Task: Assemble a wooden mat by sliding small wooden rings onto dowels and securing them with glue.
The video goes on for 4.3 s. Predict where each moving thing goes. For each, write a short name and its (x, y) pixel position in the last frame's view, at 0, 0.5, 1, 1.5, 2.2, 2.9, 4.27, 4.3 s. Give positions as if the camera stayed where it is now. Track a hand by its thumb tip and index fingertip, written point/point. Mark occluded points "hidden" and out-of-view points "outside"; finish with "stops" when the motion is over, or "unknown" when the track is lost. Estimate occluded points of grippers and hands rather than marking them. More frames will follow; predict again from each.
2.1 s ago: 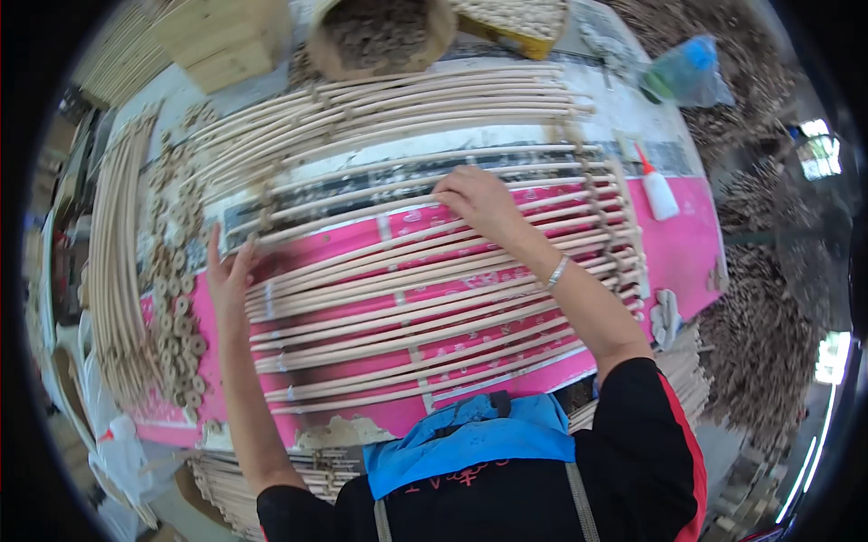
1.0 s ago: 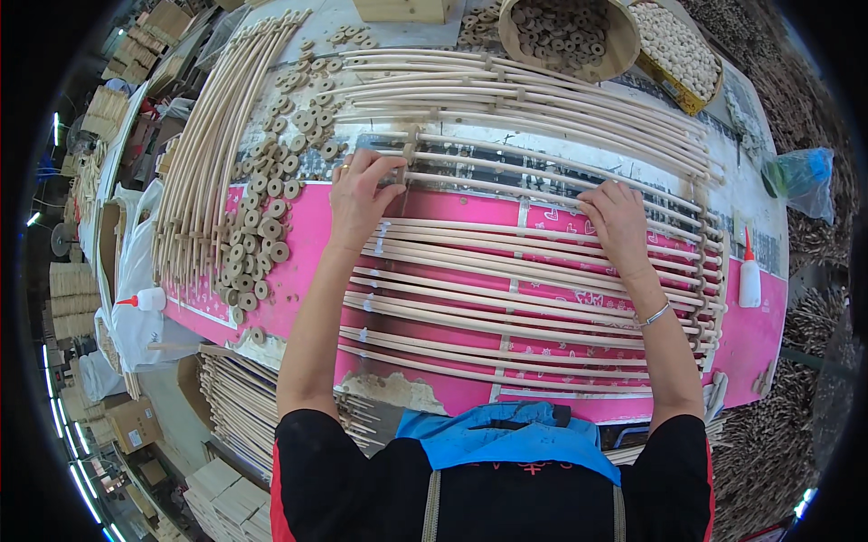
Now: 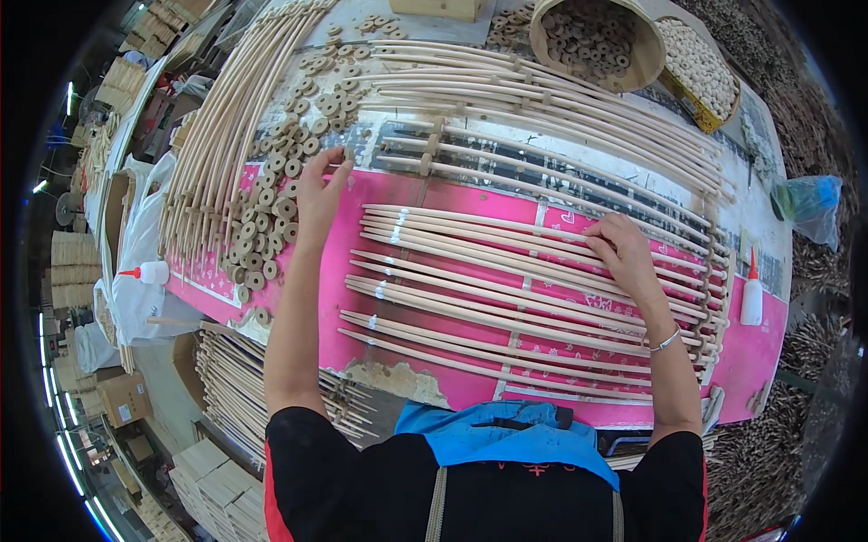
long pale wooden dowel: (551, 232) (537, 214) (533, 207) (543, 206) (555, 215) stops
small brown wooden ring: (345, 157) (347, 177) (356, 175) (406, 177) (401, 180) (416, 183) stops
left hand: (348, 164)/(344, 153) (340, 176)/(349, 170) (346, 175)/(357, 171) (399, 180)/(355, 160) (388, 182)/(360, 147) (410, 201)/(415, 172) (338, 155)/(334, 149) (345, 159)/(344, 154)
right hand: (590, 240)/(593, 237) (599, 233)/(599, 230) (602, 228)/(600, 225) (599, 229)/(604, 225) (584, 223)/(588, 221) (593, 229)/(599, 222) (586, 249)/(588, 246) (587, 249)/(590, 246)

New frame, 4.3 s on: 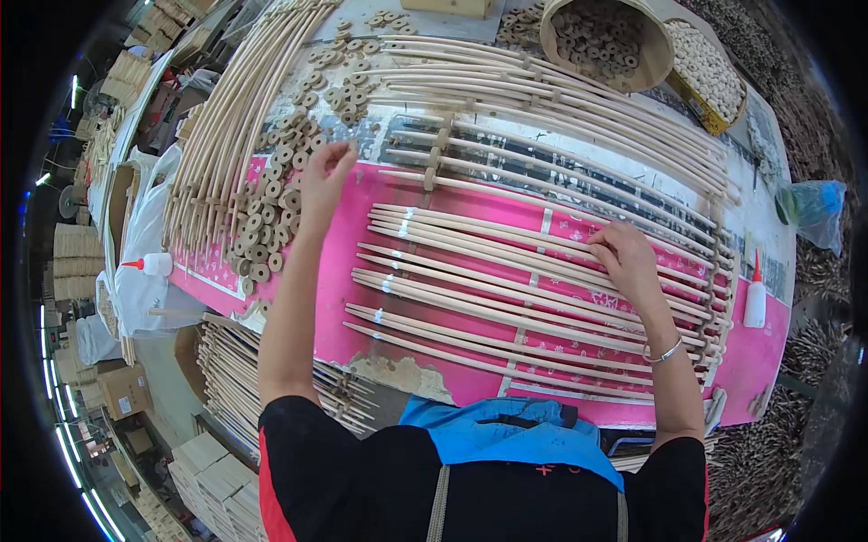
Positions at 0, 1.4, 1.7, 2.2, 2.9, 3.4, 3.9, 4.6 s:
long pale wooden dowel: (553, 238) (555, 224) (552, 225) (553, 222) (546, 218) (575, 178) stops
small brown wooden ring: (350, 146) (409, 187) (378, 184) (408, 189) (410, 187) (458, 148) stops
long pale wooden dowel: hidden (551, 240) (551, 240) (551, 240) (551, 240) (551, 240) (551, 240) (545, 223)
left hand: (353, 152)/(352, 147) (409, 190)/(363, 155) (388, 190)/(358, 154) (408, 195)/(388, 158) (374, 178)/(367, 151) (342, 187)/(335, 167) (320, 171)/(315, 152) (330, 162)/(326, 150)
right hand: (595, 247)/(597, 244) (602, 241)/(605, 234) (587, 237)/(594, 233) (598, 239)/(605, 233) (598, 237)/(601, 229) (624, 207)/(627, 200) (593, 252)/(596, 243) (590, 249)/(599, 241)

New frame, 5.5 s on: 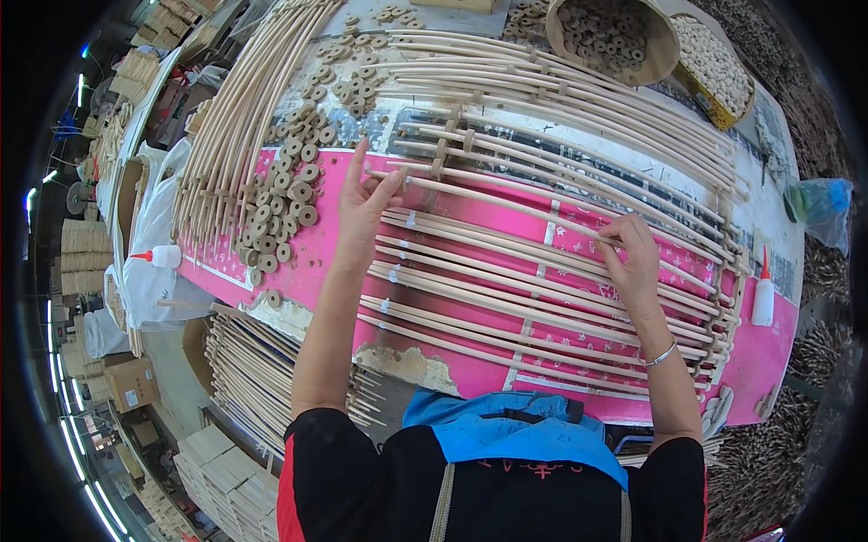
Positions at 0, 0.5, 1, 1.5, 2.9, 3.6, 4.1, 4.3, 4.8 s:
long pale wooden dowel: (553, 218) (562, 227) (565, 219) (559, 223) (584, 173) stops
small brown wooden ring: (403, 178) (372, 179) (407, 177) (422, 192) (469, 143) stops
small brown wooden ring: hidden hidden hidden hidden (355, 111) (340, 109) (357, 188) (359, 193) (368, 195)
left hand: (399, 176)/(366, 145) (385, 178)/(361, 143) (406, 180)/(392, 149) (422, 203)/(428, 178) (359, 122)/(353, 98) (343, 119)/(345, 104) (352, 192)/(355, 177) (354, 197)/(356, 183) (360, 202)/(363, 184)
right hand: (600, 242)/(608, 236) (580, 238)/(589, 228) (605, 236)/(608, 231) (597, 238)/(602, 232) (631, 186)/(632, 178) (649, 217)/(647, 203) (591, 265)/(590, 256) (588, 273)/(595, 257) (595, 271)/(602, 261)

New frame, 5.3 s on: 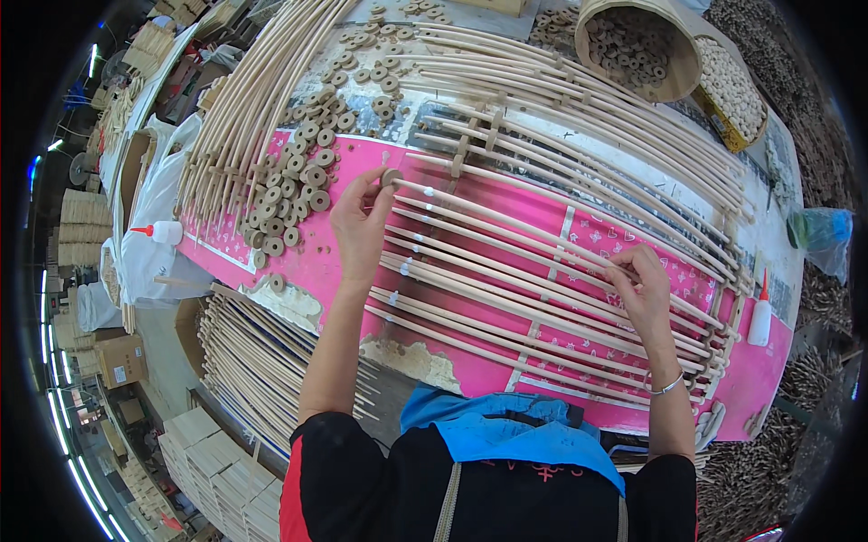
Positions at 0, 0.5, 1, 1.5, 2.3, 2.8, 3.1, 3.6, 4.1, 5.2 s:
long pale wooden dowel: (567, 247) (570, 239) (566, 231) stops
small brown wooden ring: (392, 179) (407, 178) (413, 178) (411, 178) (439, 190) (443, 186) stops
long pale wooden dowel: hidden (564, 257) (564, 257) (564, 257) (564, 257) (564, 257) (564, 257) (564, 258) (560, 244) (559, 237)
small brown wooden ring: hidden hidden hidden hidden hidden hidden hidden (352, 100) (373, 168) (415, 184)
left hand: (388, 189)/(385, 169) (405, 193)/(400, 166) (412, 192)/(409, 167) (420, 189)/(425, 165) (441, 202)/(443, 179) (438, 193)/(437, 172) (369, 131)/(365, 112) (362, 103)/(354, 93) (360, 168)/(369, 162) (411, 185)/(379, 155)
right hand: (610, 271)/(617, 265) (610, 261)/(617, 256) (606, 251)/(612, 246) (594, 247)/(600, 243) (595, 249)/(604, 246) (594, 239)/(598, 237) (603, 263)/(609, 254) (596, 273)/(601, 261) (602, 266)/(605, 262) (603, 257)/(607, 249)

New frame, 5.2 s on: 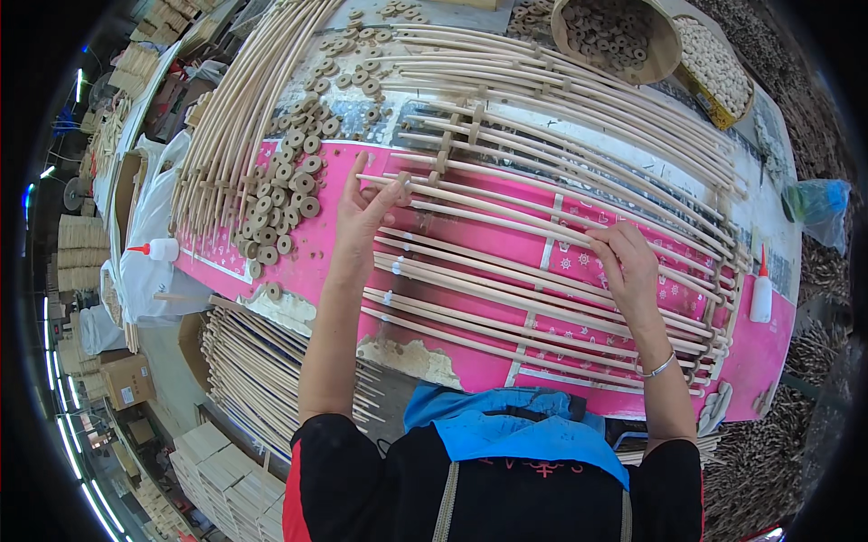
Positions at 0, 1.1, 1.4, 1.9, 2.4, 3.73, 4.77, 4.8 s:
long pale wooden dowel: (549, 226) (576, 205) (569, 203) stops
small brown wooden ring: (403, 184) (456, 157) (441, 159) (441, 162) (439, 161) (435, 167) stops
small brown wooden ring: hidden hidden hidden hidden hidden (301, 193) (356, 178) (357, 178)
left hand: (397, 185)/(365, 158) (392, 163)/(374, 122) (403, 171)/(406, 139) (421, 175)/(434, 144) (419, 172)/(430, 145) (307, 203)/(304, 183) (355, 187)/(351, 173) (356, 187)/(352, 173)
right hand: (595, 243)/(598, 235) (596, 214)/(603, 208) (590, 212)/(596, 205) (603, 219)/(608, 211) (597, 215)/(603, 211) (592, 250)/(594, 242) stops

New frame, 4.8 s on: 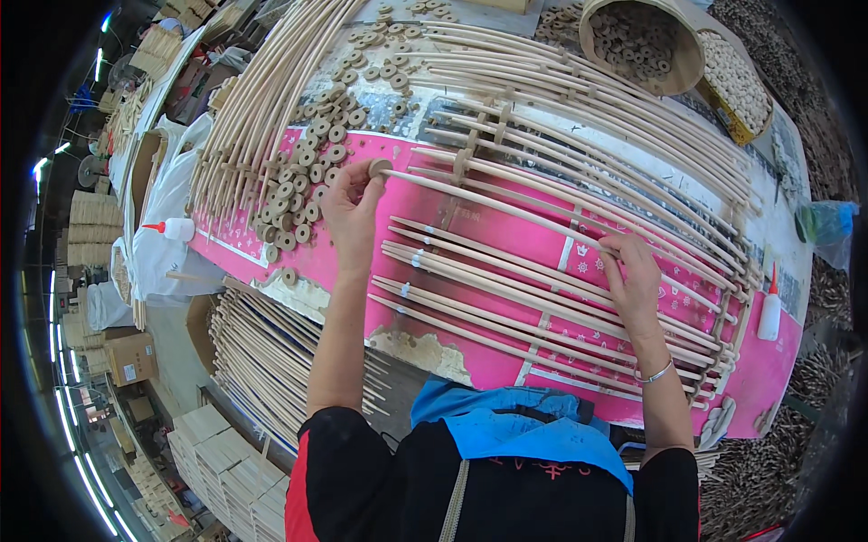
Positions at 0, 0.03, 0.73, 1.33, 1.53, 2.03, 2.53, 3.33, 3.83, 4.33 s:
small brown wooden ring: (380, 169) (381, 169) (430, 186) (447, 198) (441, 203) (445, 201) stops
small brown wooden ring: hidden hidden (360, 186) (360, 186) (360, 186) (360, 186) (360, 186) (362, 188) (371, 201) (373, 211)
left hand: (379, 178)/(376, 164) (380, 178)/(376, 164) (425, 195)/(422, 179) (429, 210)/(431, 191) (430, 214)/(432, 196) (437, 212)/(436, 193) (442, 214)/(436, 197) (368, 195)/(365, 178) (370, 209)/(367, 190) (363, 209)/(372, 192)
right hand: (602, 256)/(604, 246) (604, 255)/(605, 246) (604, 258)/(605, 250) (592, 251)/(599, 248) (587, 251)/(594, 248) (597, 254)/(604, 248) (598, 250)/(603, 244) (596, 288)/(599, 282) (589, 299)/(599, 293) (599, 295)/(606, 290)

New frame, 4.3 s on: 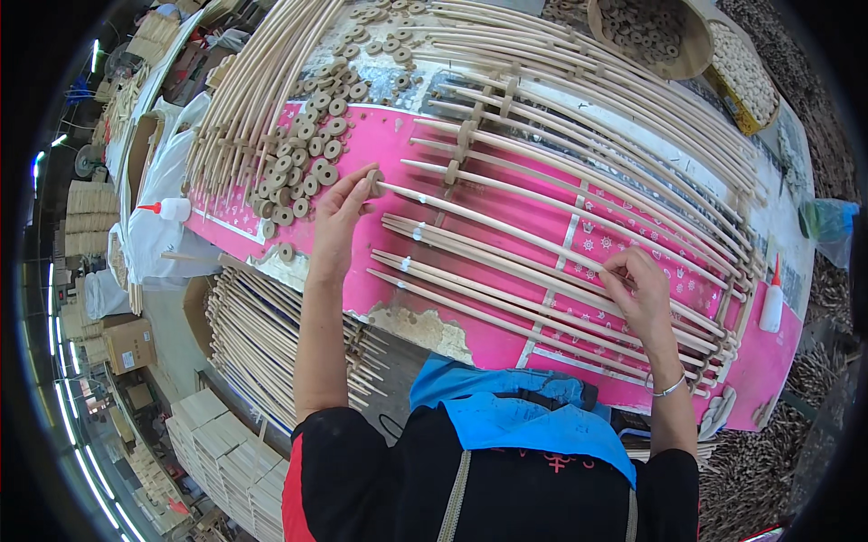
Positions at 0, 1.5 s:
small brown wooden ring: (374, 182) (426, 179)
left hand: (364, 181)/(373, 165) (407, 178)/(379, 133)
right hand: (605, 274)/(611, 270) (595, 246)/(604, 242)

